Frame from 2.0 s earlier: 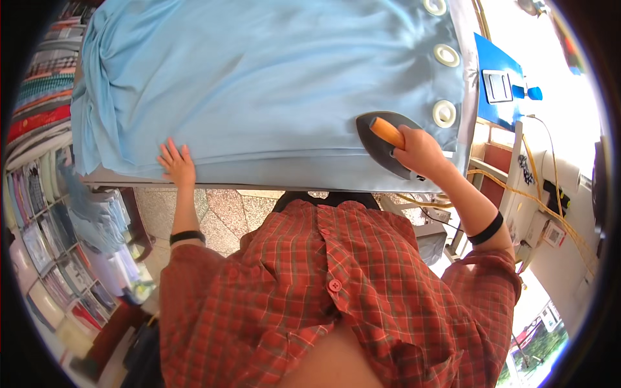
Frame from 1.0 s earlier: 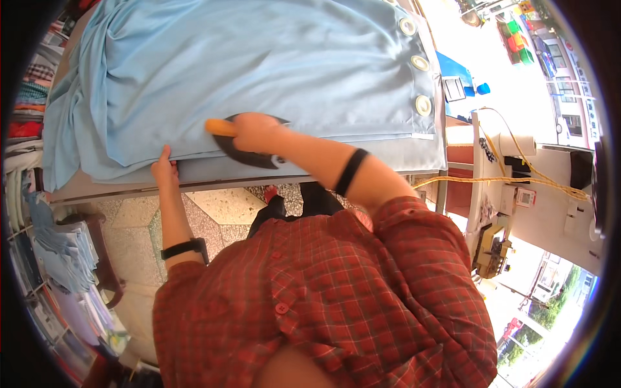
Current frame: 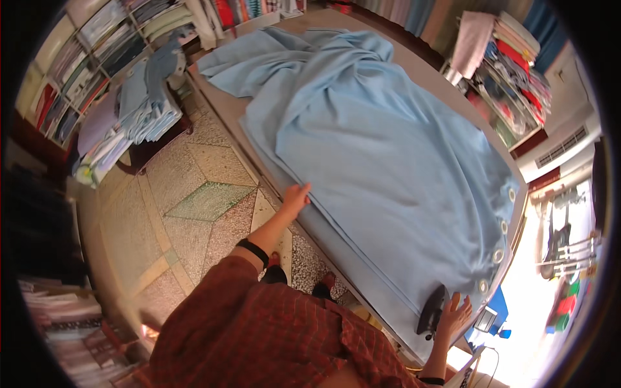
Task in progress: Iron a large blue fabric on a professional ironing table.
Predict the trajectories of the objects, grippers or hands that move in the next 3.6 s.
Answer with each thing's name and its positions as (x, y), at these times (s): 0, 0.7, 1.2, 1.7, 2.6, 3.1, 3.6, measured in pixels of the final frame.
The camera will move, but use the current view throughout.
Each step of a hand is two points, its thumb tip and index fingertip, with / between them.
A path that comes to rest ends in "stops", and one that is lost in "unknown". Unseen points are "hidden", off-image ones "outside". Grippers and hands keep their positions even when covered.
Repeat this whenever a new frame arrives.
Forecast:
large light blue curtain with eyelets: (378, 160) (327, 109) (312, 95) (263, 72) (205, 20) (224, 44) (225, 32)
left hand: (310, 182)/(308, 192) (186, 203)/(188, 203) (150, 203)/(152, 199) (190, 99)/(192, 100) (186, 38)/(187, 34) (220, 48)/(224, 53) (236, 22)/(242, 25)
right hand: (453, 300)/(467, 293) (314, 129)/(314, 129) (351, 59)/(360, 66) (239, 107)/(241, 112) (165, 42)/(166, 39) (193, 62)/(197, 60) (195, 64)/(199, 62)

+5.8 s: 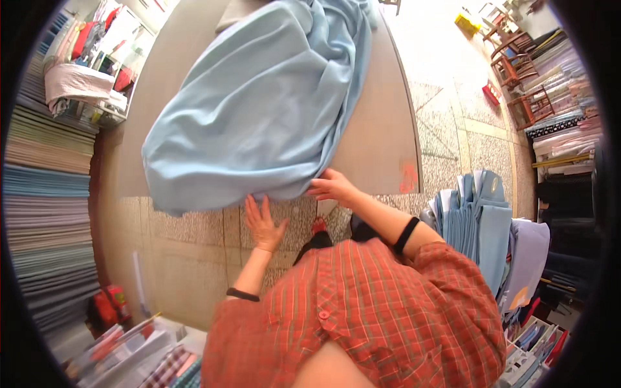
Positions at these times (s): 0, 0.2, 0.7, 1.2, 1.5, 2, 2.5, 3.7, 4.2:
large light blue curtain with eyelets: (267, 107) (257, 100) (238, 121) (239, 95) (229, 149) (248, 151) (260, 114) (288, 320) (257, 307)
left hand: (281, 216)/(256, 196) (270, 198)/(244, 187) (112, 174)/(115, 169) (131, 171)/(134, 171) (120, 187)/(124, 185) (123, 229)/(127, 226) (185, 267)/(185, 262) (306, 365)/(324, 348) (296, 357)/(306, 348)
right hand: (318, 183)/(314, 182) (253, 175)/(248, 168) (284, 182)/(284, 181) (263, 189)/(265, 179) (302, 268)/(306, 254) (276, 251)/(276, 248) (314, 202)/(323, 204) (314, 374)/(318, 361) (283, 379)/(296, 374)

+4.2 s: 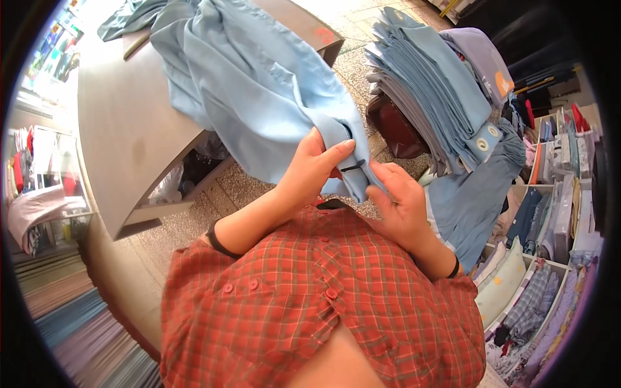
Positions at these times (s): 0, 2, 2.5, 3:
large light blue curtain with eyelets: (262, 87) (270, 9) (278, 219) (299, 128)
left hand: (349, 141)/(350, 133) (157, 191)/(155, 180) outside (179, 347)/(174, 340)

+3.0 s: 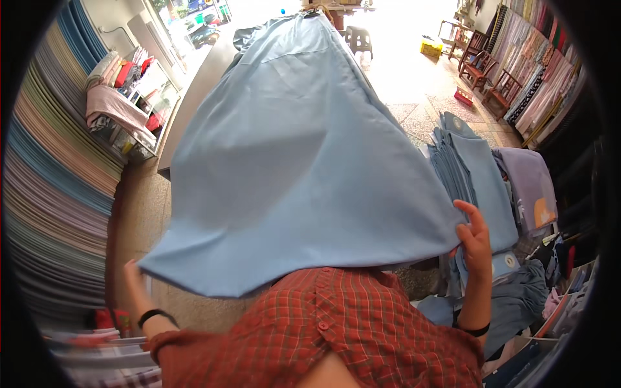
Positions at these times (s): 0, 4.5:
large light blue curtain with eyelets: (301, 160) (297, 72)
left hand: (133, 255)/(136, 249) (352, 73)/(351, 76)
right hand: (461, 229)/(459, 209) (398, 59)/(397, 61)

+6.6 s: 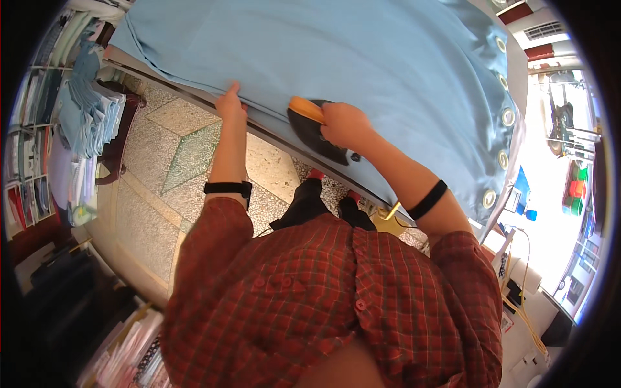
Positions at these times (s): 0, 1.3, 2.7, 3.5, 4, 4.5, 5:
large light blue curtain with eyelets: (330, 73) (396, 61) (426, 53) (424, 102) (381, 92) (393, 100) (459, 123)
black steam iron with orange handle: (318, 129) (432, 180) (432, 180) (432, 180) (451, 185) (427, 186) (449, 184)
left hand: (236, 81)/(232, 84) (256, 101)/(254, 103) (291, 100)/(289, 99) (409, 147)/(416, 137) (463, 189)/(465, 192) (437, 182)/(443, 184) (449, 167)/(468, 163)
right hand: (327, 126)/(330, 120) (490, 125)/(484, 129) (531, 110)/(530, 115) (479, 213)/(474, 214) (505, 212)/(503, 213) (511, 220)/(517, 226) (462, 200)/(473, 187)

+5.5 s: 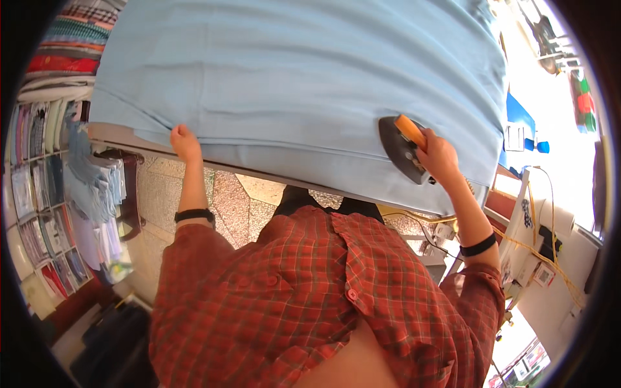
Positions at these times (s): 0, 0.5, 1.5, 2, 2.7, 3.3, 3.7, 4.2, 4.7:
large light blue curtain with eyelets: (296, 78) (253, 83) (275, 77) (262, 82) (197, 79) (202, 84) (186, 81) (196, 76) (195, 71)
black steam iron with orange handle: (406, 146) (273, 137) (405, 128) (359, 139) (208, 126) (207, 127) (210, 131) (222, 68) (208, 121)
left hand: (186, 123)/(178, 126) (161, 113)/(159, 118) (150, 129)/(155, 126) (143, 132)/(151, 126) (123, 115)/(118, 120) (116, 140)/(121, 137) (126, 139)/(129, 135) (136, 142)/(141, 140) (138, 147)/(144, 144)
right hand: (417, 149)/(421, 131) (274, 136)/(281, 126) (403, 128)/(407, 127) (370, 140)/(375, 133) (193, 123)/(206, 105) (193, 123)/(203, 106) (202, 130)/(209, 114) (218, 58)/(227, 57) (203, 117)/(208, 113)

